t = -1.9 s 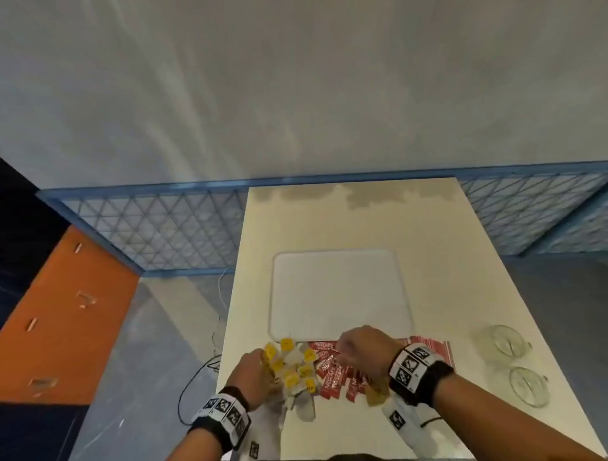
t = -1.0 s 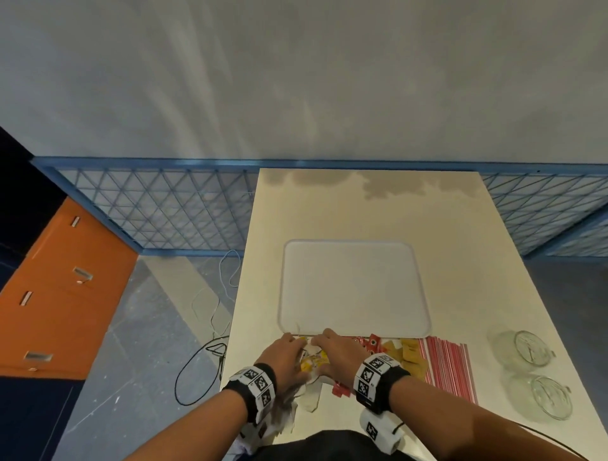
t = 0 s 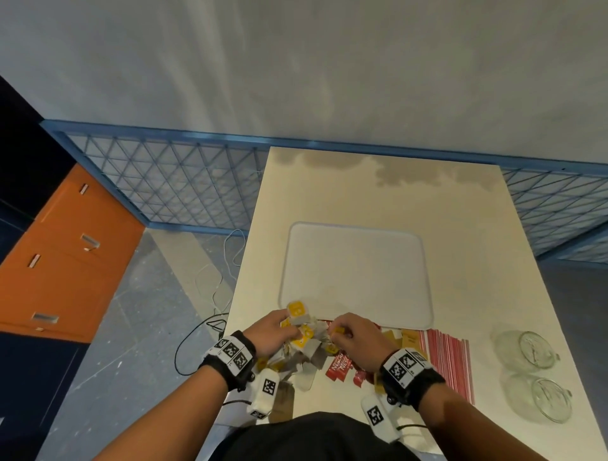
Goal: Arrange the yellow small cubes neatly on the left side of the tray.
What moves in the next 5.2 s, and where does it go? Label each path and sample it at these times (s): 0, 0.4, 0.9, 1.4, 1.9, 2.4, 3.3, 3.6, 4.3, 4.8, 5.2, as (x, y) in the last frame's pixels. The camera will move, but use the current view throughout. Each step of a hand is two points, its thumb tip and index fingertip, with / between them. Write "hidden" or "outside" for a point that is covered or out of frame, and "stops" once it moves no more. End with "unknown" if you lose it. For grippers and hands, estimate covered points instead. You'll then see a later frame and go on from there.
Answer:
bunch of yellow-tagged tea bags: (303, 336) (310, 339) (306, 336) (312, 337) (322, 332) (325, 333) (293, 318) (291, 314) (310, 314) (306, 307) (300, 306)
yellow-tagged tea bag: hidden (344, 329) (344, 315) (340, 297) (347, 284) (347, 284) (351, 299) (354, 304) hidden hidden hidden
yellow-tagged tea bag: hidden hidden hidden (340, 325) (342, 304) (338, 307) (305, 288) (299, 286) (321, 285) (313, 275) (312, 276)
left hand: (299, 333)/(309, 326) (302, 346)/(310, 331) (307, 326)/(312, 321) (321, 317)/(329, 317) (335, 312)/(339, 318) (339, 317)/(342, 321) (304, 299)/(300, 301) (302, 297)/(296, 301) (321, 295)/(322, 299) (318, 282)/(315, 291) (313, 285)/(316, 288)
right hand: (332, 333)/(330, 333) (338, 329)/(334, 330) (332, 320)/(332, 321) (336, 294)/(332, 291) (345, 283)/(345, 278) (345, 282)/(345, 276) (349, 295)/(341, 300) (350, 297)/(361, 289) (342, 289)/(340, 286) (335, 276)/(323, 285) (322, 294)/(322, 280)

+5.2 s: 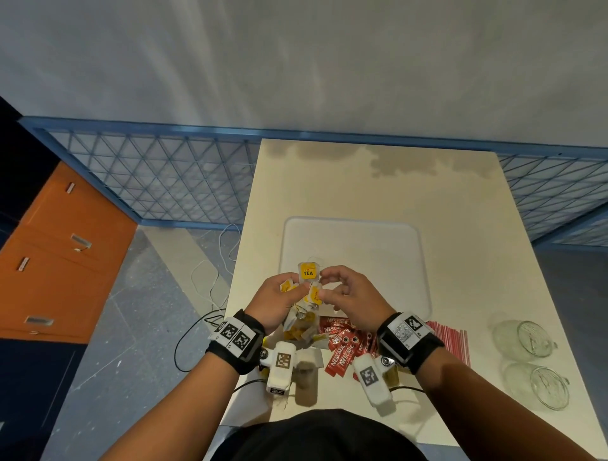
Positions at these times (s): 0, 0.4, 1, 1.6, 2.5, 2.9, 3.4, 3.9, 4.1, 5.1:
bunch of yellow-tagged tea bags: (296, 304) (292, 306) (275, 268) (273, 260) (279, 258) (285, 262) (282, 264) (282, 264) stops
yellow-tagged tea bag: (315, 296) (307, 304) (308, 253) (291, 222) stops
yellow-tagged tea bag: (308, 274) (301, 276) (273, 246) (272, 236) (283, 234) (293, 232) (302, 218) stops
left hand: (309, 283)/(313, 286) (302, 285)/(302, 293) (276, 255)/(277, 259) (274, 245)/(275, 249) (283, 242)/(284, 245) (288, 247)/(290, 244) (285, 250)/(289, 248) stops
right hand: (319, 291)/(319, 277) (311, 298)/(315, 299) (316, 254)/(320, 265) (300, 216)/(305, 230) (293, 219)/(288, 227) (295, 233)/(300, 242) (305, 218)/(313, 226) (301, 220)/(307, 218) (293, 232)/(294, 230) (289, 253)/(288, 259)

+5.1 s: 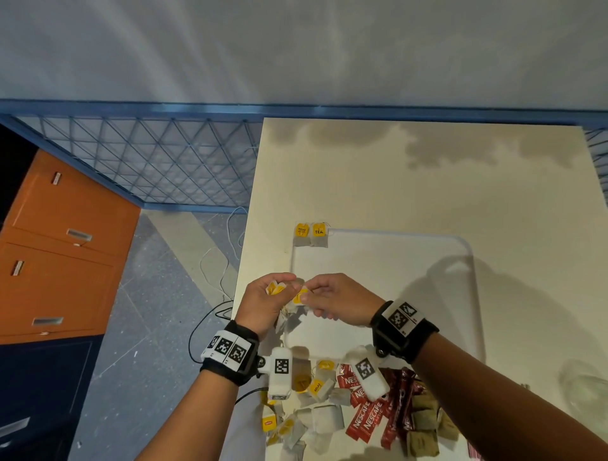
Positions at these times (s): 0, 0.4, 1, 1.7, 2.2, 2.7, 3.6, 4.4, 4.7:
bunch of yellow-tagged tea bags: (286, 299) (284, 298) (288, 288) (287, 297) (297, 296) (298, 322) (271, 348) (290, 337) (286, 321)
yellow-tagged tea bag: (301, 297) (304, 305) (332, 240) (333, 235) (335, 231) stops
yellow-tagged tea bag: hidden hidden hidden hidden hidden (309, 310) (276, 344) (295, 329) (298, 312)
yellow-tagged tea bag: hidden hidden hidden hidden hidden hidden (302, 338) (320, 331) (321, 305)
left hand: (298, 286)/(296, 279) (305, 291)/(302, 285) (288, 268)/(295, 267) (293, 288)/(300, 271) (304, 286)/(305, 274) (310, 311)/(312, 309) (275, 341)/(271, 347) (293, 327)/(292, 330) (293, 308)/(297, 307)
right hand: (300, 293)/(299, 295) (306, 302)/(307, 297) (336, 236)/(339, 246) (337, 230)/(346, 231) (332, 299)/(317, 280) (322, 322)/(318, 317) (309, 336)/(312, 336) (319, 347)/(312, 322) (325, 300)/(320, 309)

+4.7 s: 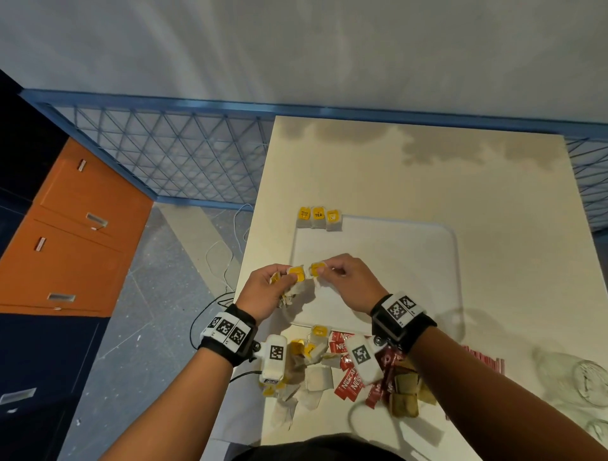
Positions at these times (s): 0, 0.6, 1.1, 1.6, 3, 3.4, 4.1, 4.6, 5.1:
bunch of yellow-tagged tea bags: (286, 287) (289, 229) (290, 218) (293, 226) (315, 263) (307, 265) (305, 237) (310, 219) (310, 226)
yellow-tagged tea bag: (296, 276) (303, 238) (304, 225) (304, 222) stops
yellow-tagged tea bag: (317, 271) (317, 239) (317, 230) (317, 226) stops
yellow-tagged tea bag: hidden hidden hidden hidden (323, 263) (331, 262) (325, 250) (332, 231) (332, 224)
left hand: (293, 275)/(296, 275) (300, 232)/(300, 231) (302, 222)/(297, 221) (301, 230)/(302, 228) (320, 271)/(330, 240) (322, 260)/(323, 254) (321, 244)/(322, 242) (323, 225)/(324, 223) (320, 231)/(320, 223)
right hand: (321, 267)/(316, 274) (322, 232)/(320, 234) (321, 221)/(324, 220) (324, 231)/(320, 236) (335, 262)/(336, 261) (343, 262)/(342, 242) (326, 253)/(328, 243) (335, 234)/(339, 237) (334, 224)/(339, 228)

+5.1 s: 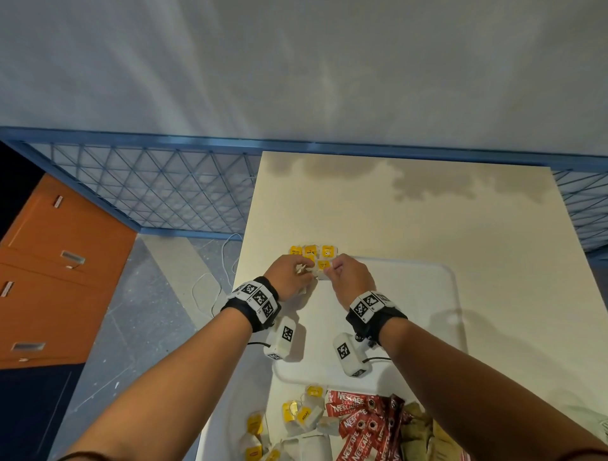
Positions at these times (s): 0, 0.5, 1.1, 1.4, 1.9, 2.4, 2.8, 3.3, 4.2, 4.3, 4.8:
bunch of yellow-tagged tea bags: (301, 270) (294, 277) (292, 290) (297, 294) (290, 298) (286, 299) (279, 299) (263, 308) (278, 328) stops
yellow-tagged tea bag: hidden hidden hidden (320, 285) (319, 291) (314, 284) (304, 283) (291, 281) stops
yellow-tagged tea bag: hidden hidden hidden hidden hidden hidden hidden hidden (279, 318) (282, 319) (299, 299)
left hand: (311, 275)/(311, 266) (297, 289)/(310, 261) (298, 303)/(310, 269) (309, 287)/(316, 276) (310, 287)/(312, 291) (307, 286)/(306, 293) (297, 290)/(297, 292) (262, 291)/(277, 288) (257, 279)/(302, 301) (259, 278)/(304, 301) (292, 300)/(299, 306)
right hand: (327, 267)/(332, 271) (323, 267)/(329, 270) (314, 294)/(311, 293) (326, 277)/(326, 274) (330, 291)/(314, 279) (314, 279)/(311, 274) (306, 286)/(312, 297) (296, 280)/(302, 291) (279, 310)/(271, 302) (284, 312)/(277, 308) (305, 290)/(302, 291)

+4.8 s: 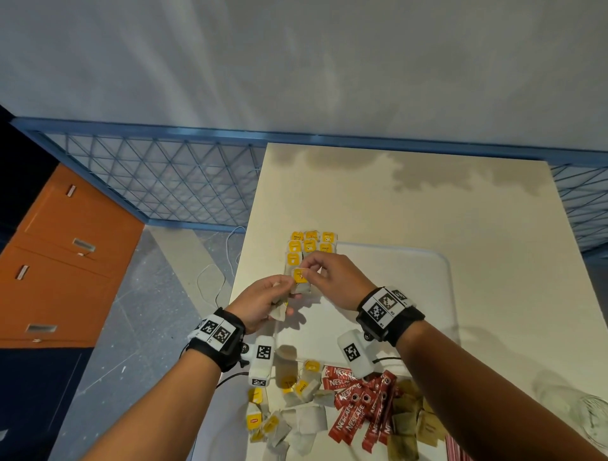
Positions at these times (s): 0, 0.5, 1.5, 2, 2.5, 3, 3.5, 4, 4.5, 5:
bunch of yellow-tagged tea bags: (280, 308) (282, 295) (281, 287) (289, 307) (289, 317) (287, 320) (293, 318) (296, 311) stops
yellow-tagged tea bag: (299, 278) (307, 274) (310, 260) stops
yellow-tagged tea bag: hidden hidden hidden (291, 298) (308, 287) (312, 294) (326, 271) (325, 262) stops
left hand: (292, 278)/(299, 285) (296, 289)/(298, 292) (269, 255)/(293, 266) (271, 257)/(304, 276) (293, 279)/(311, 289) (306, 296)/(306, 300) (304, 295)/(305, 291) (292, 307)/(302, 287) (289, 320)/(298, 284) (294, 315)/(299, 281)
right hand: (304, 270)/(302, 271) (308, 276)/(312, 281) (302, 268)/(304, 269) (300, 296)/(295, 298) (322, 297)/(318, 294) (319, 298)/(320, 283) (329, 273)/(333, 281) (328, 262)/(333, 265) (309, 303)/(312, 312) (309, 313)/(311, 308)

